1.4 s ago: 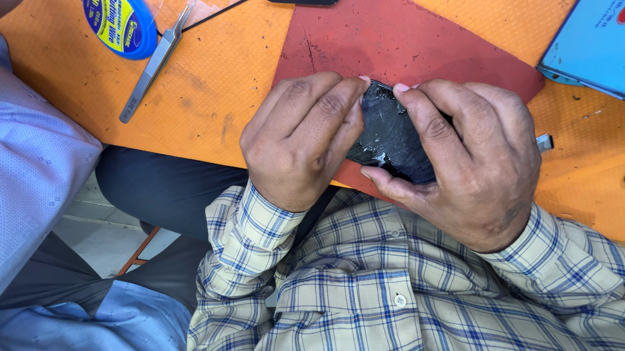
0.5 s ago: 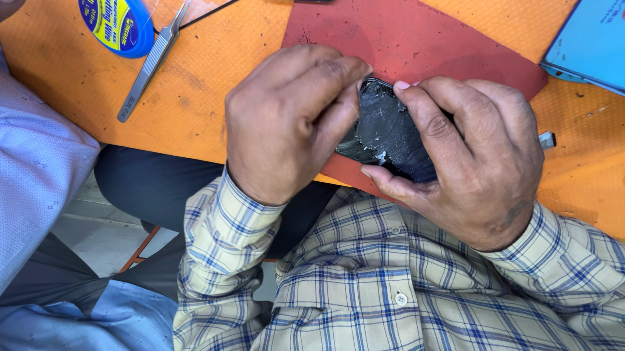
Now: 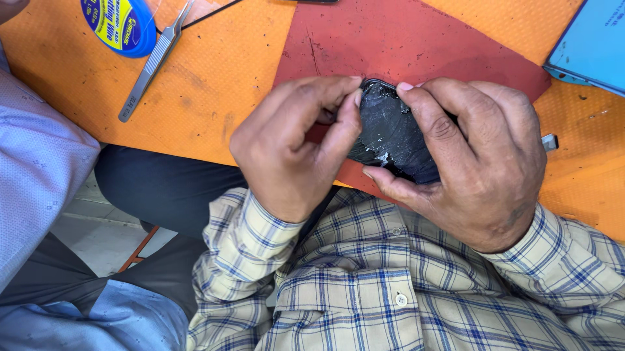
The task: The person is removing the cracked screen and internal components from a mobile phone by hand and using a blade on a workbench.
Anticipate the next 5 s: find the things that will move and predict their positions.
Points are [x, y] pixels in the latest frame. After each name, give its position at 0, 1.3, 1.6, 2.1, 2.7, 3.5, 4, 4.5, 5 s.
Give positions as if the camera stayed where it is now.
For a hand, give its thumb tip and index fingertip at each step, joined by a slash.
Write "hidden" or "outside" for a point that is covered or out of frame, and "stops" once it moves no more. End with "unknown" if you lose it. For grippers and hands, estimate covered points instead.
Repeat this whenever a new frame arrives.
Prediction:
cracked phone with exposed battery: [397, 134] [400, 134] [401, 135] [401, 136] [402, 137] [406, 133] [411, 139] [368, 125] [368, 156]
razor blade: hidden hidden hidden hidden hidden [326, 52] [294, 62] stops
clear plastic sheet: hidden hidden hidden hidden hidden hidden hidden [376, 253] [312, 257]
left hand: [359, 96]/[352, 83] [365, 100]/[358, 93] [364, 99]/[357, 93] [366, 103]/[362, 84] [365, 104]/[361, 77] [321, 73]/[317, 59] [307, 112]/[284, 90] [366, 222]/[334, 155] [325, 212]/[339, 145]
right hand: [380, 165]/[412, 90] [375, 164]/[413, 93] [372, 166]/[413, 94] [372, 166]/[413, 97] [379, 166]/[413, 96] [381, 176]/[416, 88] [404, 186]/[429, 84] [353, 179]/[396, 93] [452, 134]/[425, 88]

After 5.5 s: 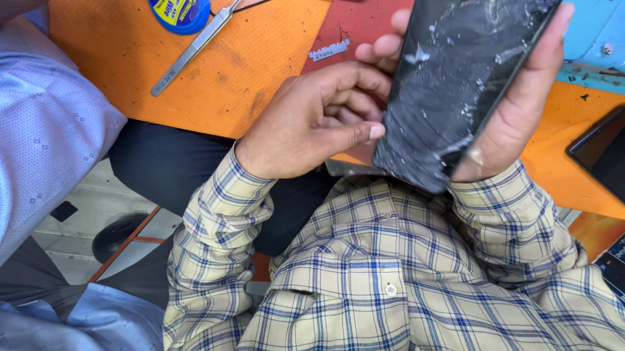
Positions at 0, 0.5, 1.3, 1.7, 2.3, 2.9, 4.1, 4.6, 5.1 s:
cracked phone with exposed battery: [457, 86] [471, 70] [477, 91] [441, 146] [398, 110] [394, 123] [370, 102] stops
clear plastic sheet: [357, 156] [367, 130] [284, 70] stops
left hand: [379, 133]/[392, 92] [364, 120]/[370, 83] [330, 130]/[343, 100] [404, 191]/[445, 170] [378, 124]/[385, 104] [344, 135]/[390, 82] [324, 168]/[381, 64] [343, 179]/[381, 62] [354, 181]/[370, 58]
right hand: [574, 31]/[427, 38] [595, 22]/[446, 37] [602, 25]/[443, 38] [534, 53]/[392, 85] [455, 127]/[482, 81] [431, 115]/[422, 83] [373, 169]/[387, 146] [380, 164]/[389, 145] [388, 156]/[418, 109]

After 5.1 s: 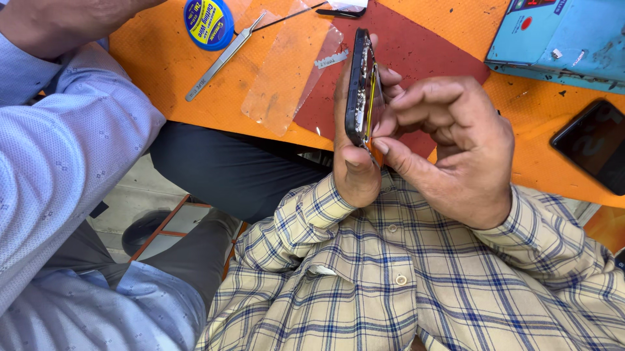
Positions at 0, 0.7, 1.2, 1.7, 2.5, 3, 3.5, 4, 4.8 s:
cracked phone with exposed battery: [362, 96] [370, 98] [357, 103] [376, 155] [368, 136] [358, 121] [363, 125] [369, 129] [374, 130]
left hand: [346, 162]/[365, 56] [409, 156]/[371, 70] [406, 148]/[343, 55] [423, 135]/[389, 218] [310, 148]/[331, 61] [302, 119]/[379, 82] [305, 121]/[377, 86] [313, 125]/[385, 92] [339, 134]/[381, 109]
right hand: [383, 143]/[407, 97] [395, 139]/[434, 102] [409, 150]/[456, 141] [432, 204]/[382, 186] [402, 167]/[387, 155] [400, 141]/[425, 118] [411, 125]/[433, 106] [416, 125]/[434, 109] [403, 109]/[444, 87]

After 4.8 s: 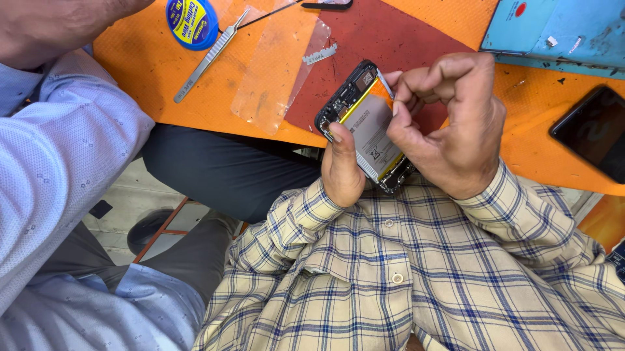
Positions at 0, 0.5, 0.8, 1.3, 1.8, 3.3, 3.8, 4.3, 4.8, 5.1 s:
left hand: [330, 131]/[375, 102] [321, 126]/[381, 83] [312, 117]/[378, 80] [311, 118]/[374, 78] [308, 110]/[376, 80] [330, 129]/[381, 79] [335, 130]/[381, 83] [333, 118]/[381, 85] [322, 91]/[394, 76] [329, 86]/[400, 76]
right hand: [395, 102]/[434, 77] [412, 108]/[428, 90] [389, 143]/[393, 131] [401, 125]/[410, 116] [405, 118]/[409, 115] [415, 116]/[414, 99] [404, 116]/[409, 103] [402, 106]/[414, 83] [418, 113]/[435, 73] [421, 125]/[432, 88]

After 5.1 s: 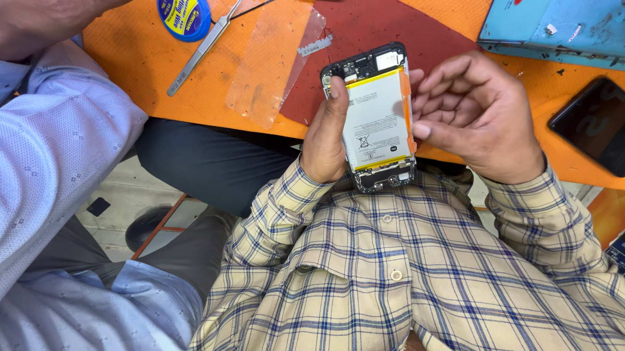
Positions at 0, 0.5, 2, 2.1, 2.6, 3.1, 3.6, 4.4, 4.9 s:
cracked phone with exposed battery: [371, 118] [375, 115] [416, 147] [415, 144] [416, 128] [417, 130] [417, 131] [414, 137] [418, 138]
left hand: [326, 80]/[399, 69] [356, 75]/[381, 73] [409, 180]/[352, 63] [396, 172]/[350, 68] [429, 147]/[399, 117] [425, 132]/[405, 130] [425, 133]/[407, 133] [422, 137]/[407, 133] [421, 135]/[403, 135]
right hand: [420, 118]/[431, 81] [419, 118]/[428, 93] [406, 156]/[390, 77] [409, 152]/[396, 77] [395, 139]/[402, 64] [399, 150]/[402, 73] [400, 150]/[403, 76] [405, 153]/[403, 80] [410, 152]/[401, 81]

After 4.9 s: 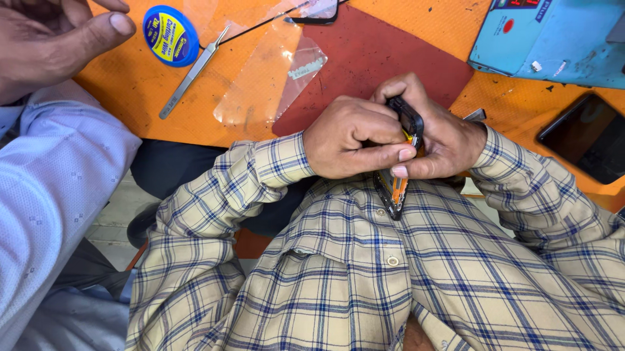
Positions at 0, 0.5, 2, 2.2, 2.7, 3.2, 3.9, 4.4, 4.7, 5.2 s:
cracked phone with exposed battery: [402, 156] [404, 156] [404, 155] [404, 156] [402, 157] [402, 158] [403, 136] [405, 126] [404, 128] [398, 119]
left hand: [406, 155]/[388, 154] [404, 157]/[392, 158] [412, 156]/[380, 158] [409, 158]/[382, 160] [406, 161]/[378, 162] [403, 163]/[380, 163] [385, 184]/[368, 161] [387, 177]/[380, 159] [386, 177]/[380, 161] [379, 166]/[376, 153]
right hand: [396, 169]/[383, 101] [400, 172]/[381, 107] [402, 173]/[383, 107] [402, 174]/[383, 108] [399, 175]/[381, 112] [399, 175]/[381, 112] [404, 154]/[393, 88] [400, 139]/[426, 73] [400, 138]/[427, 72] [398, 137]/[425, 50]

